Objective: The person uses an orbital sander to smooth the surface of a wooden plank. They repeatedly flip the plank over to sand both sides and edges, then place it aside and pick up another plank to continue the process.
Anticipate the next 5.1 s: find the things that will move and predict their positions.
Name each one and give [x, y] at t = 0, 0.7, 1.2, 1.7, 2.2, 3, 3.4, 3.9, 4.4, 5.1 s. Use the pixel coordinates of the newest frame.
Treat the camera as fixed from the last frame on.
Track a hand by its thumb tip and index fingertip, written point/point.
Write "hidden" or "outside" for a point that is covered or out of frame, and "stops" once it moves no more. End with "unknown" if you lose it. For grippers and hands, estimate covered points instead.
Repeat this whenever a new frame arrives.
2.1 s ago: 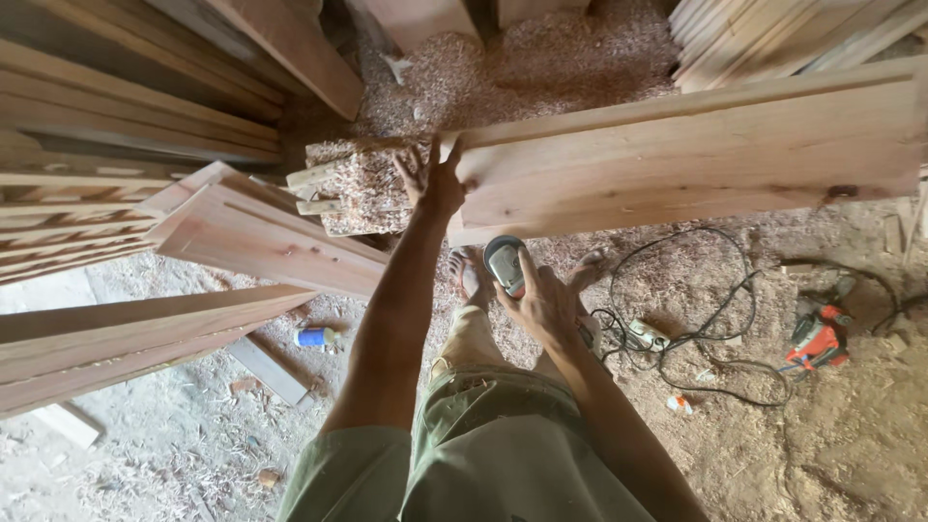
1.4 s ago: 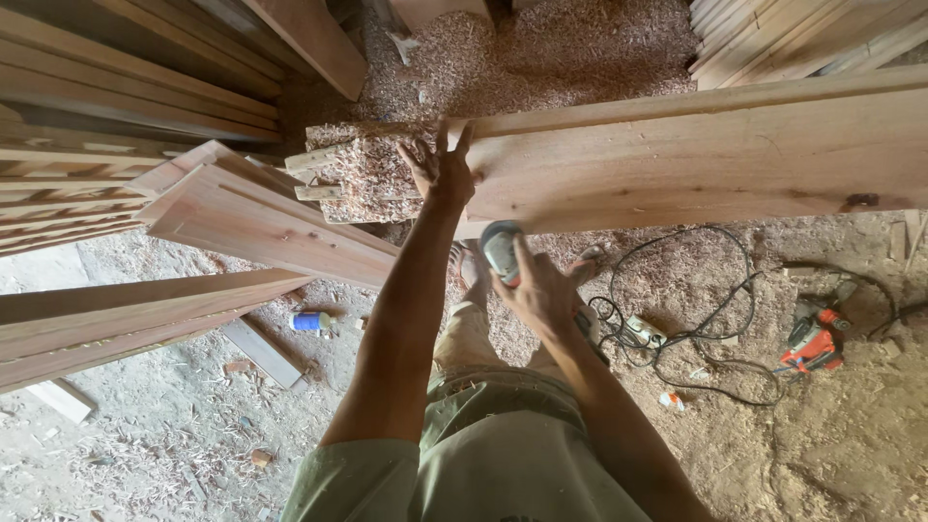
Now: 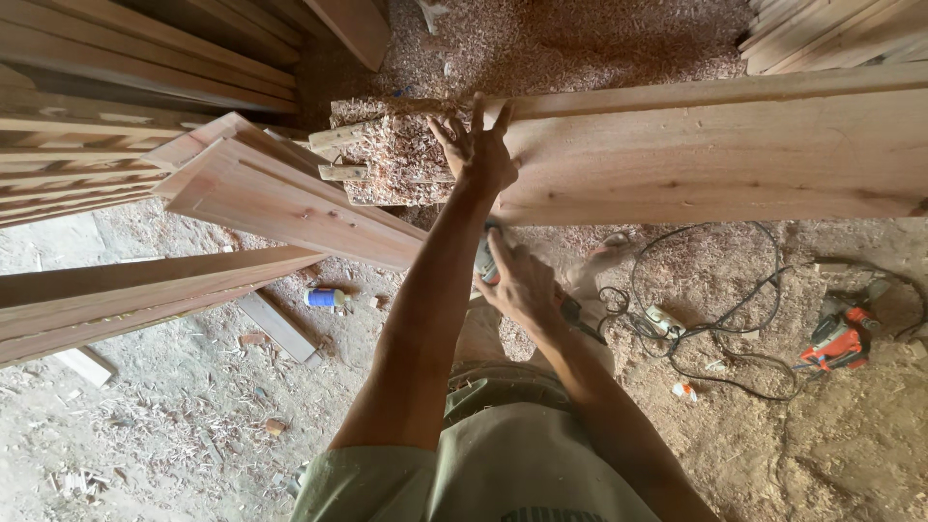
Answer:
wooden panel with beveled edges: [732, 151] [754, 149] [679, 171] [642, 167] [633, 162] [631, 164] [651, 166] [696, 158] [756, 160] [759, 153]
corded handheld disc sander: [490, 255] [633, 245] [797, 268] [908, 284] outside [899, 281] [832, 274] [735, 254] [633, 245] [626, 292]
left hand: [516, 167]/[508, 100] [550, 142]/[491, 90] [516, 142]/[461, 99] [505, 149]/[452, 107] [509, 139]/[457, 96] [500, 143]/[453, 98] [499, 142]/[455, 110] [521, 140]/[477, 122] [542, 131]/[495, 126] [552, 130]/[517, 77]
right hand: [473, 275]/[494, 229] [617, 270]/[658, 227] [772, 295]/[829, 250] [871, 304]/outside outside [866, 294]/[927, 266] [797, 298]/[871, 256] [716, 282]/[765, 235] [617, 272]/[656, 224] [611, 310]/[647, 276]

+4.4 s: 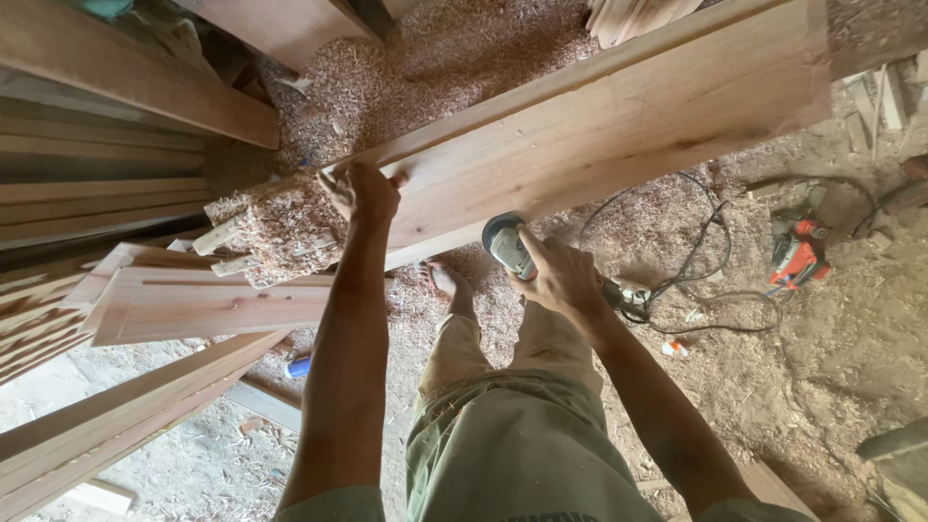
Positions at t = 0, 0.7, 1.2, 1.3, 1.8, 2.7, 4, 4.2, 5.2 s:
wooden panel with beveled edges: [597, 133] [594, 128] [573, 124] [570, 140] [494, 159] [435, 119] [452, 141] stops
corded handheld disc sander: [512, 248] [520, 291] [776, 288] [789, 285] [786, 241] [703, 240] [532, 298] [567, 284] [491, 328]
left hand: [410, 173]/[365, 185] [413, 172]/[363, 140] [416, 227]/[389, 239] [426, 257]/[412, 262] [489, 316]/[490, 322] [476, 264]/[445, 270] [471, 233]/[423, 203] [473, 234]/[422, 205] [480, 231]/[426, 205]
right hand: [509, 276]/[522, 224] [513, 311]/[531, 272] [752, 300]/[793, 281] [767, 296]/[809, 276] [760, 254]/[797, 235] [680, 262]/[715, 230] [529, 317]/[541, 277] [558, 301]/[576, 264] [497, 348]/[492, 307]

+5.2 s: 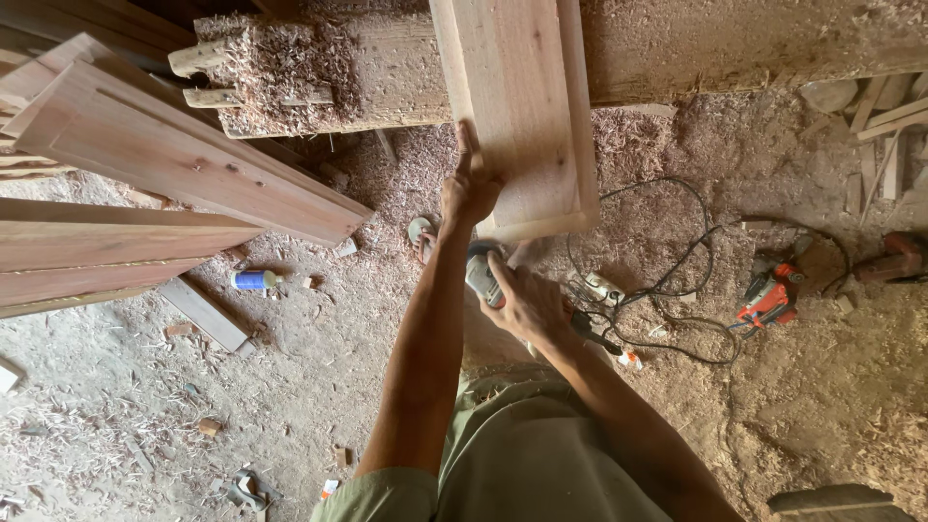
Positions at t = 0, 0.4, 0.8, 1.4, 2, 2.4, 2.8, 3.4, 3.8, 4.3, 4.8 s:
wooden panel with beveled edges: [512, 61] [508, 55] [504, 61] [491, 57] [487, 61] [487, 51] [490, 51] [493, 51] [506, 55] [514, 52] [532, 60]
corded handheld disc sander: [486, 277] [515, 266] [594, 257] [558, 263] [581, 277] [619, 270] [573, 264] [585, 265] [531, 264] [491, 294] [756, 320]
left hand: [502, 175]/[454, 128] [496, 175]/[460, 122] [490, 176]/[459, 144] [479, 179]/[468, 166] [488, 179]/[467, 199] [489, 174]/[473, 192] [493, 174]/[460, 166] [493, 172]/[469, 187] [492, 173]/[482, 177] [492, 179]/[466, 140] [547, 201]/[541, 215]
right hand: [484, 300]/[495, 253] [510, 289]/[531, 243] [576, 279]/[613, 239] [548, 287]/[580, 249] [567, 293]/[602, 260] [597, 290]/[642, 253] [562, 287]/[600, 251] [569, 290]/[607, 248] [521, 285]/[549, 241] [491, 315]/[506, 270] [727, 322]/[780, 305]

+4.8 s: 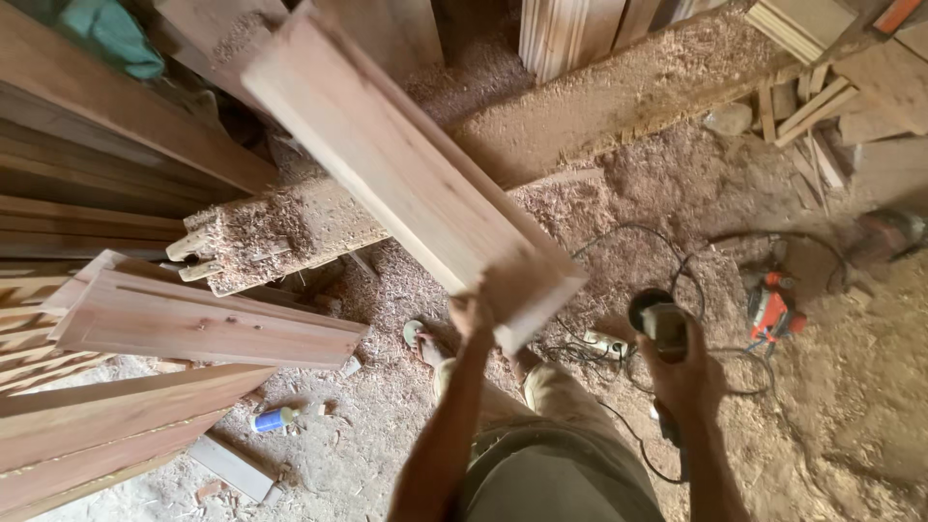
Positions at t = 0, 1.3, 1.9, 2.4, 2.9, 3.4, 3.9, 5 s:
wooden panel with beveled edges: [413, 181] [480, 164] [455, 172] [470, 157] [471, 158] [473, 159] [462, 160] [473, 152]
corded handheld disc sander: [666, 328] [699, 314] [588, 278] [366, 295] [308, 296] [442, 247] [359, 285] [351, 282]
left hand: [467, 280]/[466, 293] [456, 211]/[463, 208] [375, 263]/[381, 262] [316, 232]/[286, 196] [345, 237]/[313, 196] [335, 238]/[305, 197] [329, 238]/[308, 200] [328, 231]/[298, 192]
right hand: [641, 337]/[681, 307] [678, 325]/[717, 301] [566, 297]/[602, 262] [361, 312]/[373, 272] [306, 315]/[310, 272] [428, 265]/[448, 230] [361, 306]/[363, 261] [357, 307]/[354, 258]

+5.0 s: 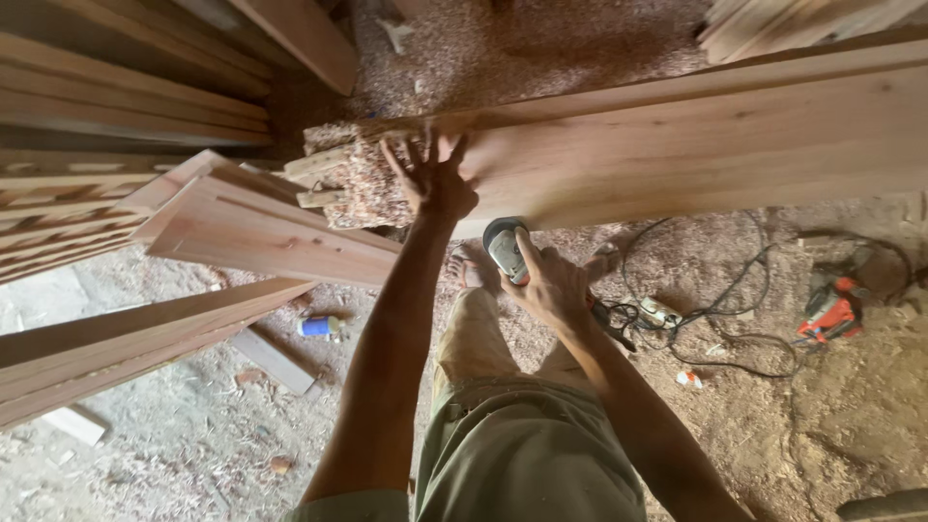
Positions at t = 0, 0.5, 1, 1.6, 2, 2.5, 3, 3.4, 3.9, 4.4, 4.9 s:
wooden panel with beveled edges: [703, 142] [662, 151] [622, 166] [593, 166] [595, 162] [586, 161] [582, 159] [595, 161] [621, 157] [666, 144] [700, 140]
corded handheld disc sander: [509, 252] [670, 245] [824, 254] [853, 275] [818, 248] [884, 273] [911, 257] [826, 246] [716, 247] [607, 244] [493, 252]
left hand: [481, 181]/[459, 126] [498, 156]/[439, 120] [498, 153]/[422, 144] [472, 154]/[412, 141] [467, 152]/[417, 137] [473, 146]/[419, 129] [472, 148]/[416, 141] [475, 150]/[429, 132] [480, 161]/[443, 136] [475, 181]/[462, 137] [458, 183]/[465, 134]
right hand: [504, 278]/[524, 229] [660, 272]/[691, 221] [803, 281]/[851, 234] [836, 292]/[873, 263] [795, 271]/[843, 230] [862, 286]/[902, 256] [880, 273]/outside [800, 274]/[858, 230] [700, 279]/[739, 226] [599, 274]/[625, 220] [487, 276]/[502, 231]

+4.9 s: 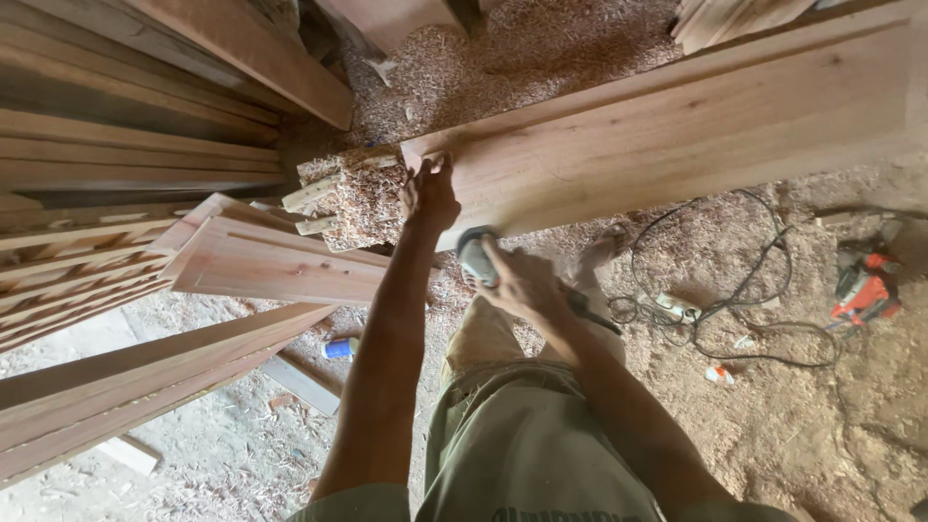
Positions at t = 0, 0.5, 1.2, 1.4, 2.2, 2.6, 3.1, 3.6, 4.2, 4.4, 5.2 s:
wooden panel with beveled edges: [664, 128] [635, 145] [606, 145] [585, 128] [549, 125] [558, 119] [560, 125] [565, 126] [574, 130] [574, 130] [565, 126]
corded handheld disc sander: [480, 258] [669, 280] [877, 257] [871, 257] [678, 299] [601, 309] [621, 295] [641, 293] [581, 326] [590, 333] [709, 296]
left hand: [444, 198]/[444, 152] [452, 217]/[410, 226] [600, 319]/[613, 313] [596, 291]/[614, 289] [554, 238]/[518, 205] [568, 238]/[531, 203] [574, 233]/[541, 210] [576, 232]/[549, 217] [586, 236]/[540, 203] [588, 236]/[543, 203] [579, 236]/[544, 214]
right hand: [478, 281]/[485, 237] [645, 292]/[684, 261] [843, 270]/[887, 248] [841, 272]/[884, 248] [673, 315]/[691, 278] [600, 330]/[610, 285] [617, 315]/[632, 273] [634, 313]/[653, 272] [584, 345]/[586, 302] [590, 353]/[593, 308] [689, 314]/[724, 276]

